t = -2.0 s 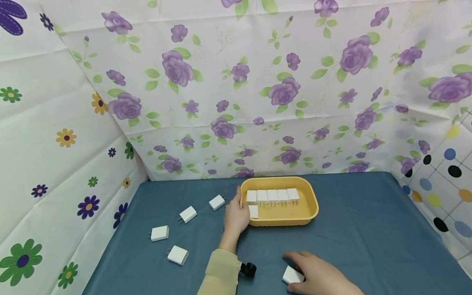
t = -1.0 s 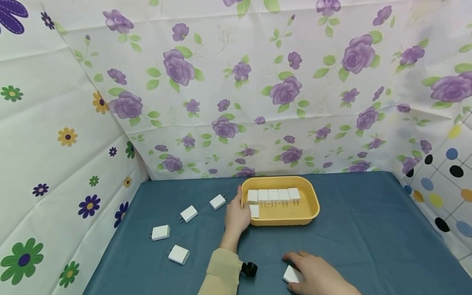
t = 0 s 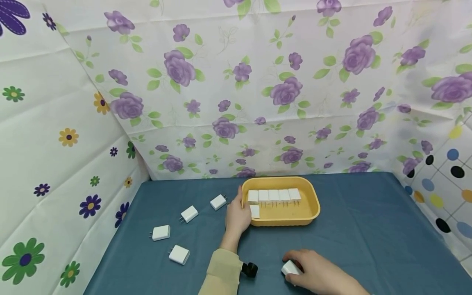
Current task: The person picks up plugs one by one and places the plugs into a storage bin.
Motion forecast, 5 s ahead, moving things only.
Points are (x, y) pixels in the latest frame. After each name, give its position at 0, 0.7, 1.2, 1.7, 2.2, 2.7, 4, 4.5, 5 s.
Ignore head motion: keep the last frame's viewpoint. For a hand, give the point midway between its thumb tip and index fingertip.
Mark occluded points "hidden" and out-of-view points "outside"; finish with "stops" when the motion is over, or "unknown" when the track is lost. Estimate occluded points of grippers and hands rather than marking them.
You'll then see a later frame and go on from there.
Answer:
white plug: (291, 270) (270, 202) (267, 207) (267, 209) stops
right hand: (279, 264) (263, 199) (261, 204) (260, 207) (261, 206) (262, 203) (309, 191) stops

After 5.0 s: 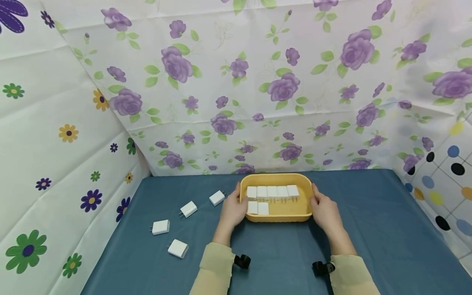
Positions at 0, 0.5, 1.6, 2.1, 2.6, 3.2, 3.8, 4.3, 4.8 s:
white plug: hidden (234, 205) (234, 208) (232, 204) (227, 186) (272, 195) (276, 204) stops
left hand: (238, 187) (223, 189) (234, 204) (233, 199) (229, 180) (274, 193) (276, 204) stops

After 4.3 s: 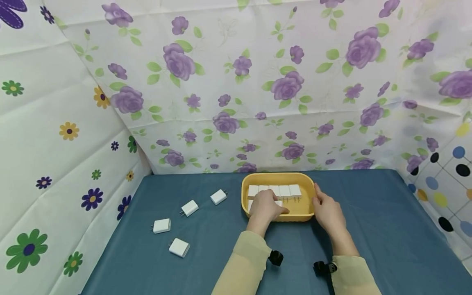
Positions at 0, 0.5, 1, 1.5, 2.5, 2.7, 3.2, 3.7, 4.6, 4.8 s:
white plug: (218, 197) (218, 197) (218, 197) (218, 197) (218, 197) (218, 197) (218, 197) (224, 199) (226, 204) (226, 205)
left hand: (279, 205) (276, 204) (275, 204) (276, 203) (271, 189) (255, 183) (223, 186) (224, 196) (223, 201) (224, 203)

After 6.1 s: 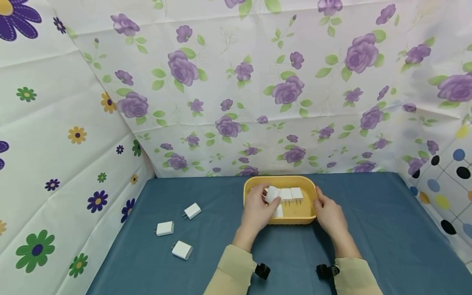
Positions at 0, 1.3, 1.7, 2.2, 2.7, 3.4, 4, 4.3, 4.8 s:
white plug: (271, 194) (293, 205) (292, 206) (292, 206) (291, 206) (291, 206) (289, 210) stops
left hand: (271, 190) (290, 207) (290, 207) (289, 208) (289, 207) (289, 203) (275, 191) (242, 185) (201, 192)

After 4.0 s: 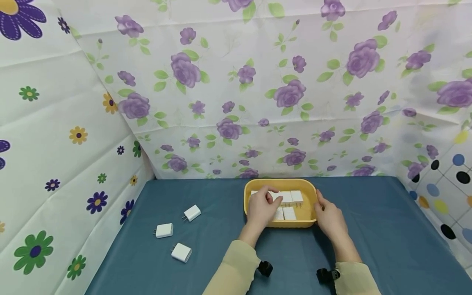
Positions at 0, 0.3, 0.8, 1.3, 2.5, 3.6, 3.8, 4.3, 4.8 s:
white plug: (192, 212) (192, 212) (193, 212) (194, 211) (194, 211) (195, 209) (195, 209) (196, 208) (203, 204)
left hand: (276, 193) (243, 188) (201, 194) (196, 204) (193, 209) (195, 206) (195, 206) (196, 205) (203, 201)

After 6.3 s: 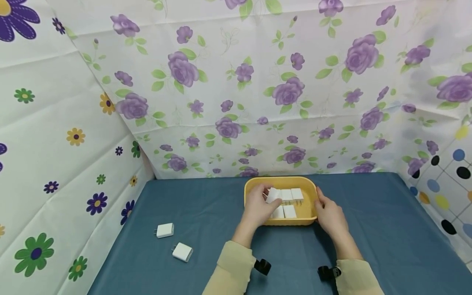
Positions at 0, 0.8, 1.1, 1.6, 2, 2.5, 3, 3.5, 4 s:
white plug: (274, 195) (303, 206) (303, 205) (302, 206) (302, 206) (302, 206) (302, 205) (302, 211) (302, 211)
left hand: (273, 192) (302, 205) (302, 206) (300, 205) (299, 206) (300, 205) (299, 201) (297, 201) (256, 194)

